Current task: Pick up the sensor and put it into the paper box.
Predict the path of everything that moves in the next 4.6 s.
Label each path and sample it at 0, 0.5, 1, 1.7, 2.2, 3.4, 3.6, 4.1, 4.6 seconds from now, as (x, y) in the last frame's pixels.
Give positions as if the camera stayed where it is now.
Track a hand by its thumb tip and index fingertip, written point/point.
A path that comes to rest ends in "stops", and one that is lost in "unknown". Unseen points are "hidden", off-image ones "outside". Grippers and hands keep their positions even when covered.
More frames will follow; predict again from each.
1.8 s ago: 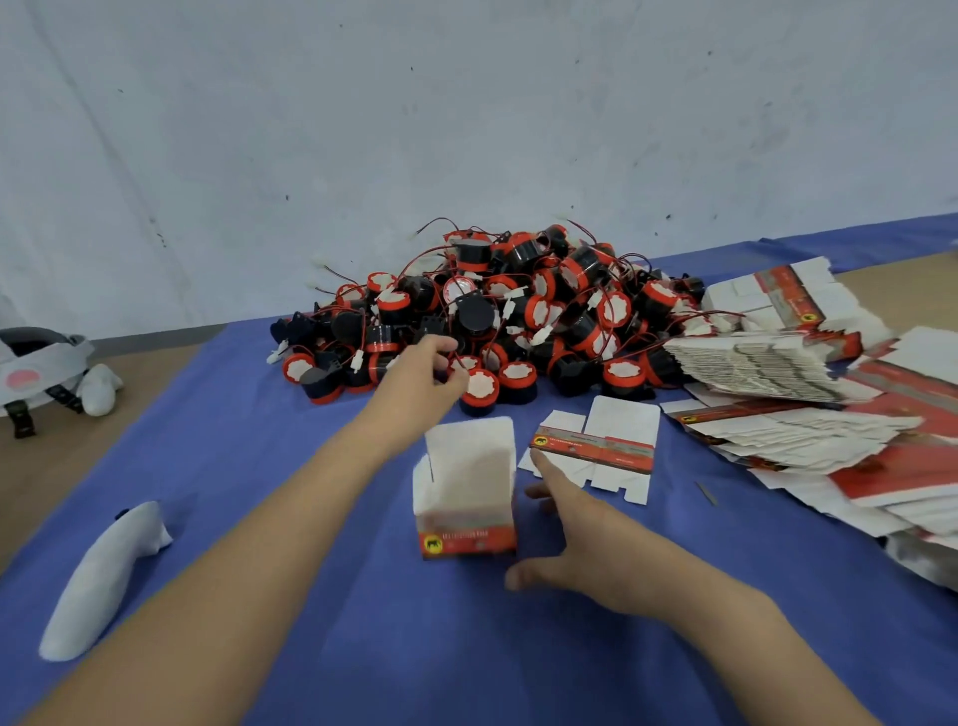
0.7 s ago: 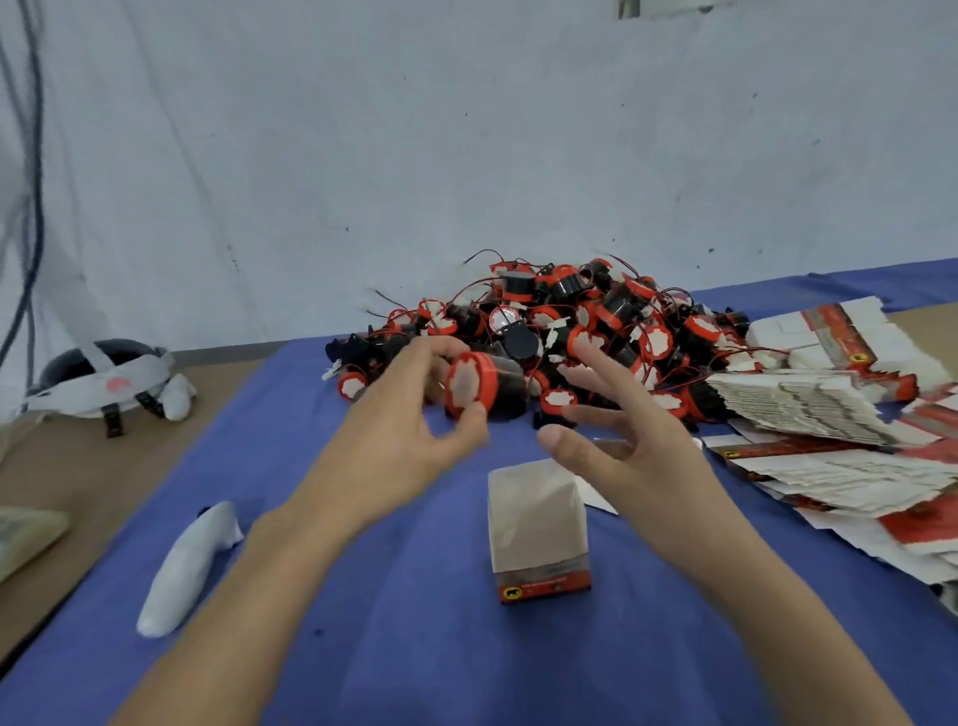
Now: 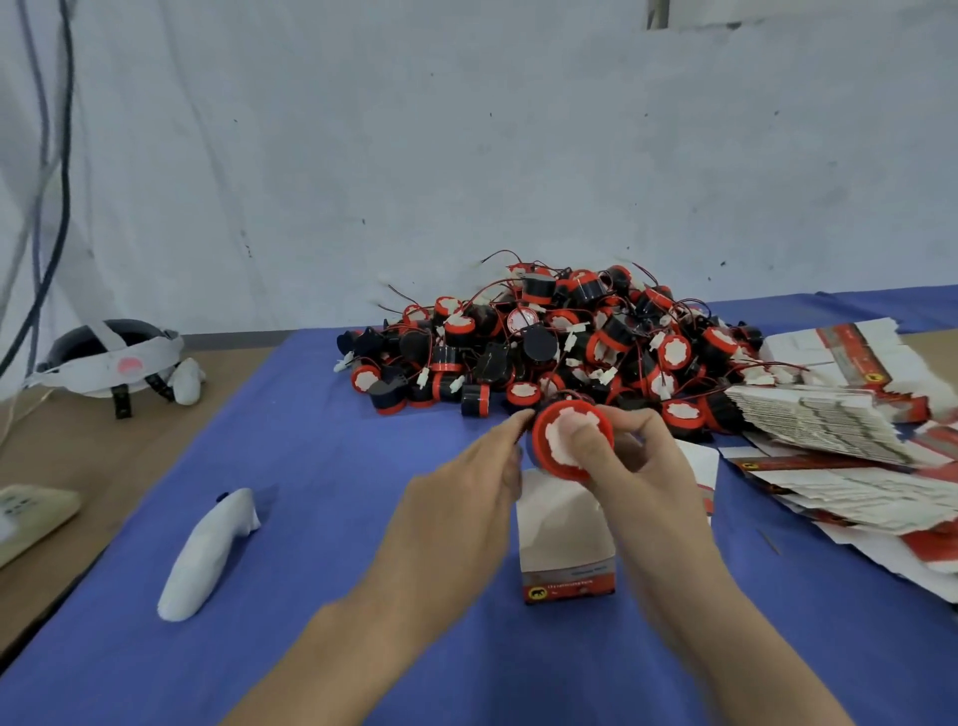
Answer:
red and white paper box: (567, 546) (567, 546) (567, 546) (567, 546) (567, 546) (532, 530) (536, 524) stops
red and black round sensor: (572, 439) (586, 441) (592, 444) (580, 460) (550, 457) (533, 533) (537, 530) (542, 533) (535, 530)
left hand: (517, 461)/(541, 397) (512, 441)/(534, 435) (535, 478)/(551, 467) (539, 438)/(544, 430) (523, 439)/(516, 451) (492, 517)/(505, 501) (482, 536)/(492, 523) (469, 546)/(502, 531) (508, 555)/(497, 557)
right hand: (574, 432)/(575, 420) (603, 431)/(610, 371) (610, 436)/(608, 404) (599, 449)/(600, 408) (626, 465)/(649, 387) (521, 585)/(544, 533) (518, 575)/(568, 466) (535, 586)/(560, 557) (534, 552)/(556, 540)

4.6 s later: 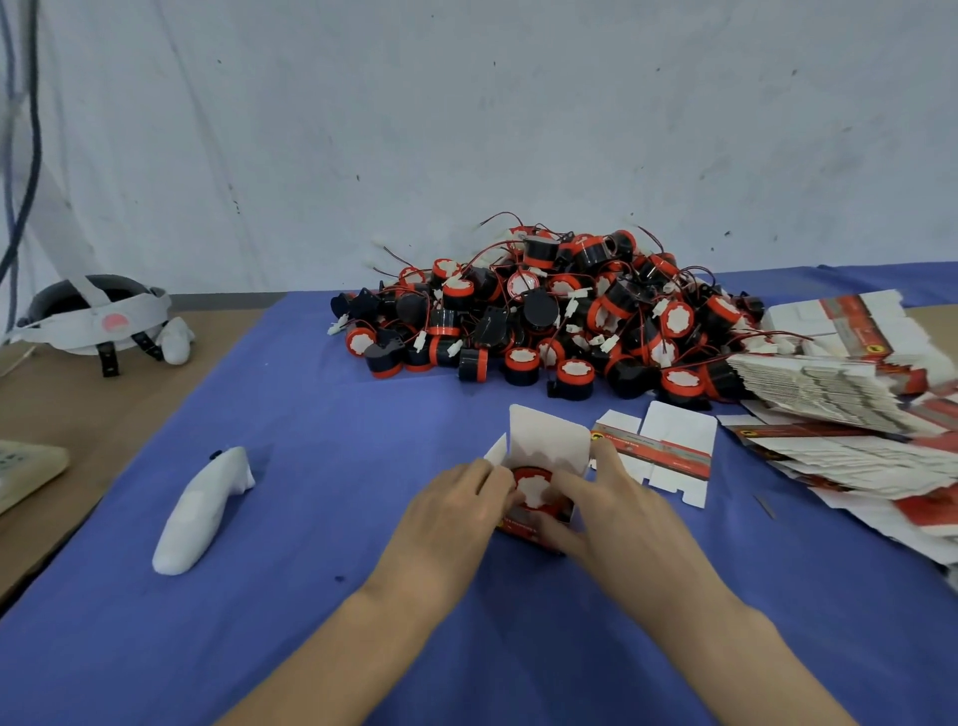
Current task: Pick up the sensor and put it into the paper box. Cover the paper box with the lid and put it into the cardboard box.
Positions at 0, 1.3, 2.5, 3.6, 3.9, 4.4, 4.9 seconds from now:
red and white paper box: (540, 486) (536, 491) (532, 504) (533, 512) stops
left hand: (506, 515)/(496, 517) (481, 501)/(492, 500) (469, 479)/(517, 460) (512, 503)/(520, 489) (508, 506)/(529, 496) (510, 505)/(508, 505) (497, 520)/(512, 509)
right hand: (533, 512)/(555, 501) (539, 515)/(552, 499) (564, 512)/(578, 505) (564, 509)/(543, 494) (570, 520)/(543, 497) (564, 526)/(534, 495) (552, 533)/(527, 510)

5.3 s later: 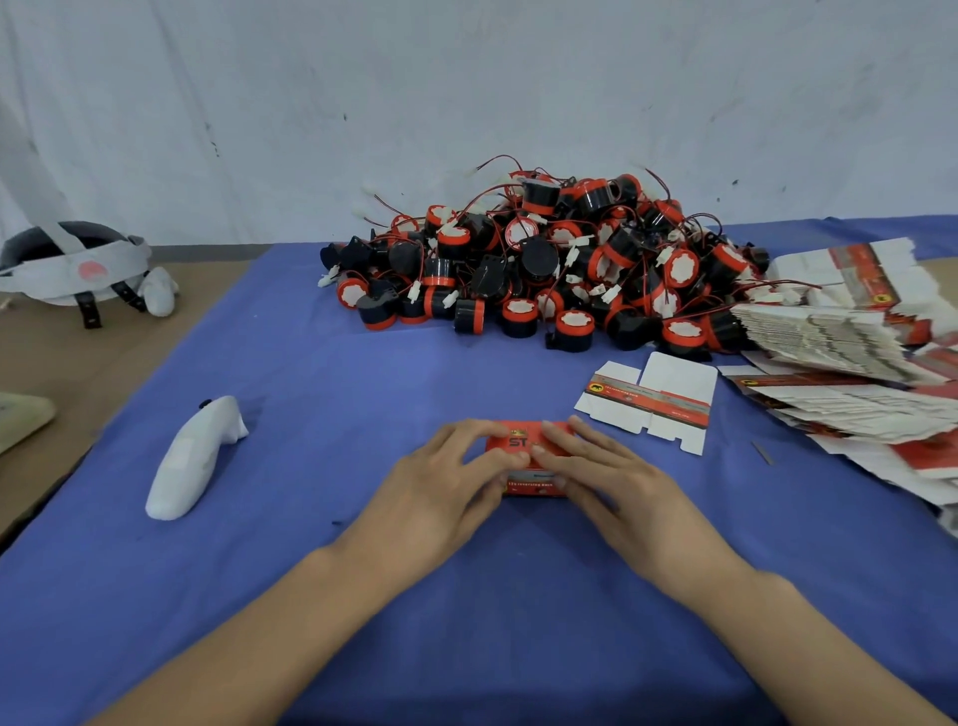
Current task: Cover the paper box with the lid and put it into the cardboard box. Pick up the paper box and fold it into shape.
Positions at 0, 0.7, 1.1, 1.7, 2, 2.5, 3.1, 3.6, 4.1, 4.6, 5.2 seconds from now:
red and white paper box: (525, 458) (529, 457) (811, 353) hidden hidden hidden hidden hidden hidden hidden hidden
red and white paper box: (648, 401) (648, 401) (648, 401) (648, 401) (648, 401) (667, 395) (600, 397) (579, 375) (607, 374) (559, 404) (542, 413)
left hand: (502, 478)/(523, 457) (511, 478)/(493, 460) (805, 394)/(811, 353) outside (611, 356)/(625, 309) (565, 382)/(561, 365) (545, 382)/(546, 349) (552, 328)/(576, 282) (576, 369)/(536, 284) (565, 411)/(586, 404) (585, 423)/(513, 297)
right hand: (561, 484)/(529, 448) (559, 475)/(568, 472) (847, 348)/(874, 318) outside (612, 335)/(603, 330) (608, 370)/(598, 368) (669, 388)/(676, 380) (583, 357)/(638, 264) (685, 323)/(660, 324) (570, 348)/(589, 307) (590, 366)/(558, 318)

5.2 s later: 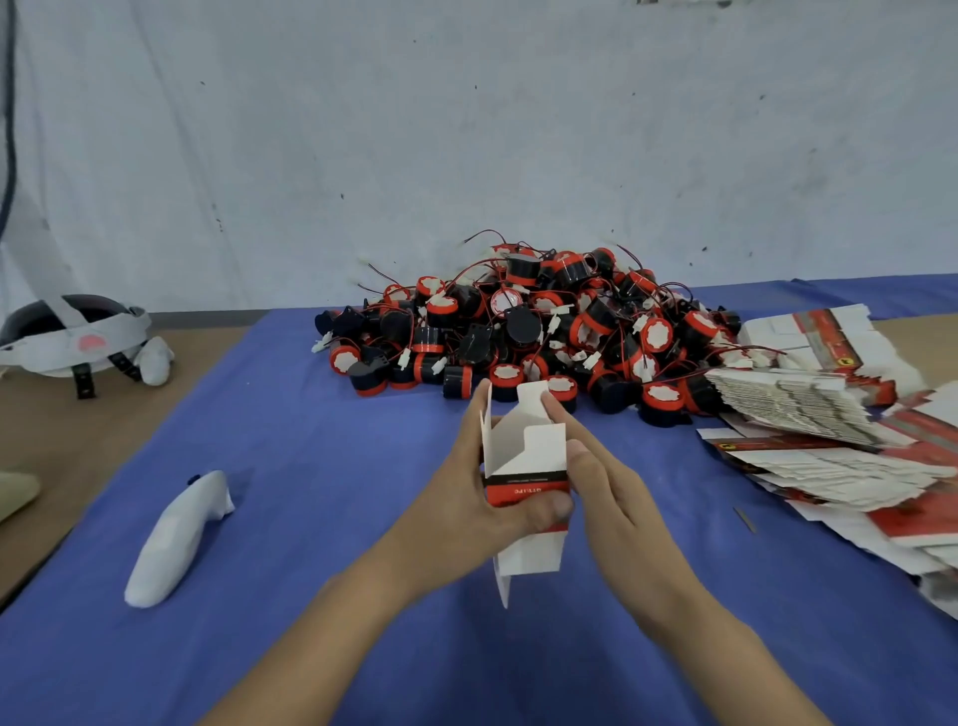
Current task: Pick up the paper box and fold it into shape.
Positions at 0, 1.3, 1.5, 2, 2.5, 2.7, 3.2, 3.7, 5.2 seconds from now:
red and white paper box: (525, 486) (511, 439) (511, 444) (549, 436) (516, 455) (523, 473) (511, 495) (528, 496) (528, 505)
left hand: (564, 500)/(494, 376) (486, 409)/(488, 403) (446, 398)/(494, 417) (535, 427)/(565, 420) (508, 464)/(509, 488) (548, 471)/(565, 430) (518, 447)/(461, 358) (518, 436)/(500, 359) (532, 492)/(544, 438)
right hand: (566, 446)/(536, 398) (574, 433)/(567, 390) (545, 451)/(545, 388) (519, 485)/(554, 381) (567, 478)/(598, 373) (564, 456)/(563, 389) (516, 489)/(515, 410) (528, 473)/(511, 437) (494, 547)/(527, 420)

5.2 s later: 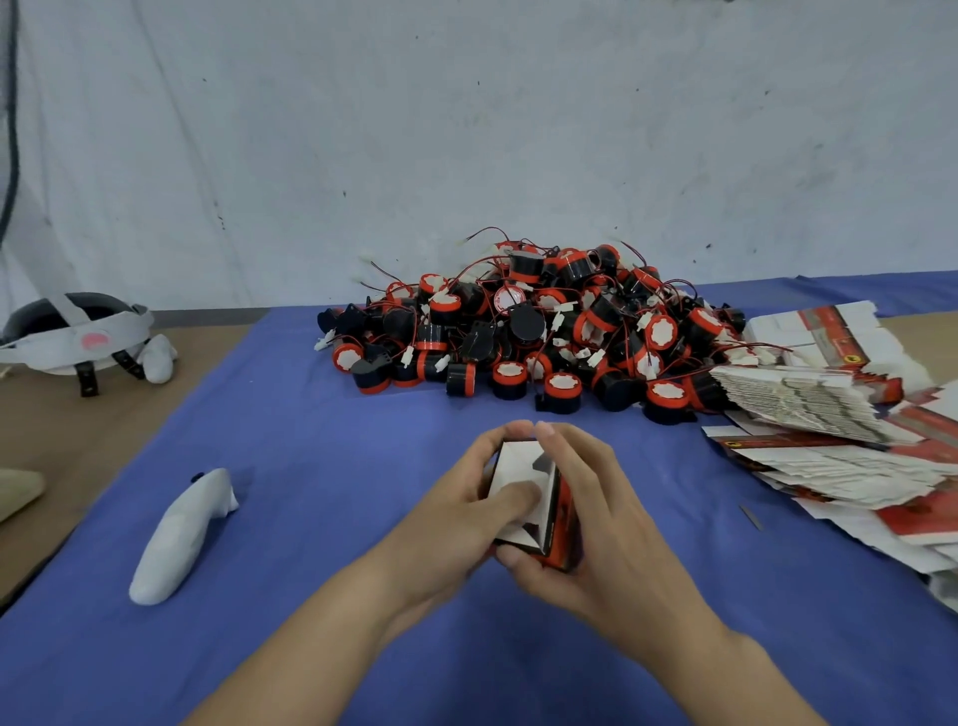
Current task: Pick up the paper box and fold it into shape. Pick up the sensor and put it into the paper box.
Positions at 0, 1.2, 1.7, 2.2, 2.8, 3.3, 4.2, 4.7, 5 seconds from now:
red and white paper box: (534, 503) (470, 456) (495, 498) (550, 487) (544, 489) (561, 468) stops
red and black round sensor: (561, 392) (561, 392) (561, 392) (561, 392) (549, 380) (519, 405) (450, 423) (460, 424) (499, 448)
left hand: (537, 490)/(549, 435) (502, 496)/(545, 424) (501, 547)/(569, 476) (523, 383)/(523, 371) (566, 393)/(545, 365) (543, 447)/(537, 379) (489, 451)/(448, 394) (486, 447)/(456, 395) (510, 471)/(497, 403)
right hand: (500, 544)/(533, 416) (480, 588)/(511, 444) (510, 550)/(511, 492) (565, 527)/(579, 461) (574, 529)/(580, 465) (636, 368)/(638, 312) (503, 473)/(481, 427) (495, 476)/(480, 476) (472, 508)/(517, 509)

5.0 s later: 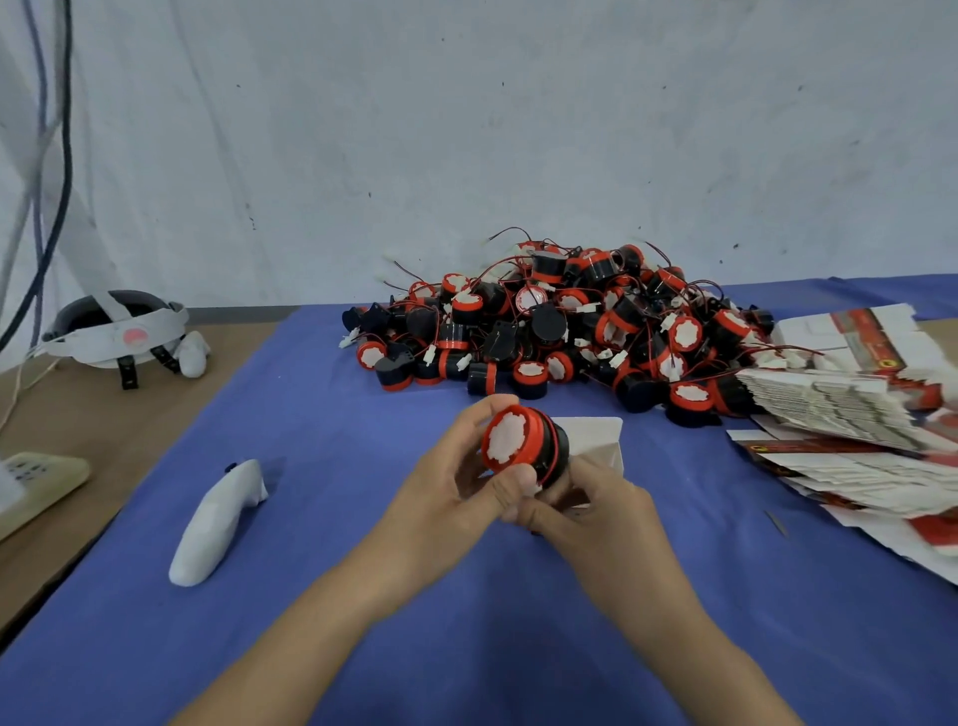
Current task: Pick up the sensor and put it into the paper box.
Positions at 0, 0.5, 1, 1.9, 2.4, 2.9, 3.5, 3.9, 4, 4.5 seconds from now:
red and white paper box: (588, 457) (588, 457) (579, 475) (568, 499) (559, 518) (551, 513) (550, 515) stops
red and black round sensor: (522, 446) (572, 462) (559, 454) (568, 492) (562, 501) (554, 499) (548, 515) stops
left hand: (533, 469)/(520, 402) (552, 472)/(545, 420) (583, 481)/(568, 418) (569, 530)/(575, 461) (556, 537)/(578, 471) (496, 540)/(566, 486) (526, 527)/(524, 526) (486, 574)/(518, 539) (479, 584)/(510, 548) (486, 555)/(528, 495)
right hand: (495, 503)/(539, 506) (520, 498)/(554, 413) (535, 495)/(571, 398) (567, 542)/(573, 471) (574, 559)/(561, 481) (569, 557)/(554, 479) (554, 508)/(553, 493) (553, 508)/(551, 492) (554, 511)/(549, 490) (548, 504)/(544, 478)

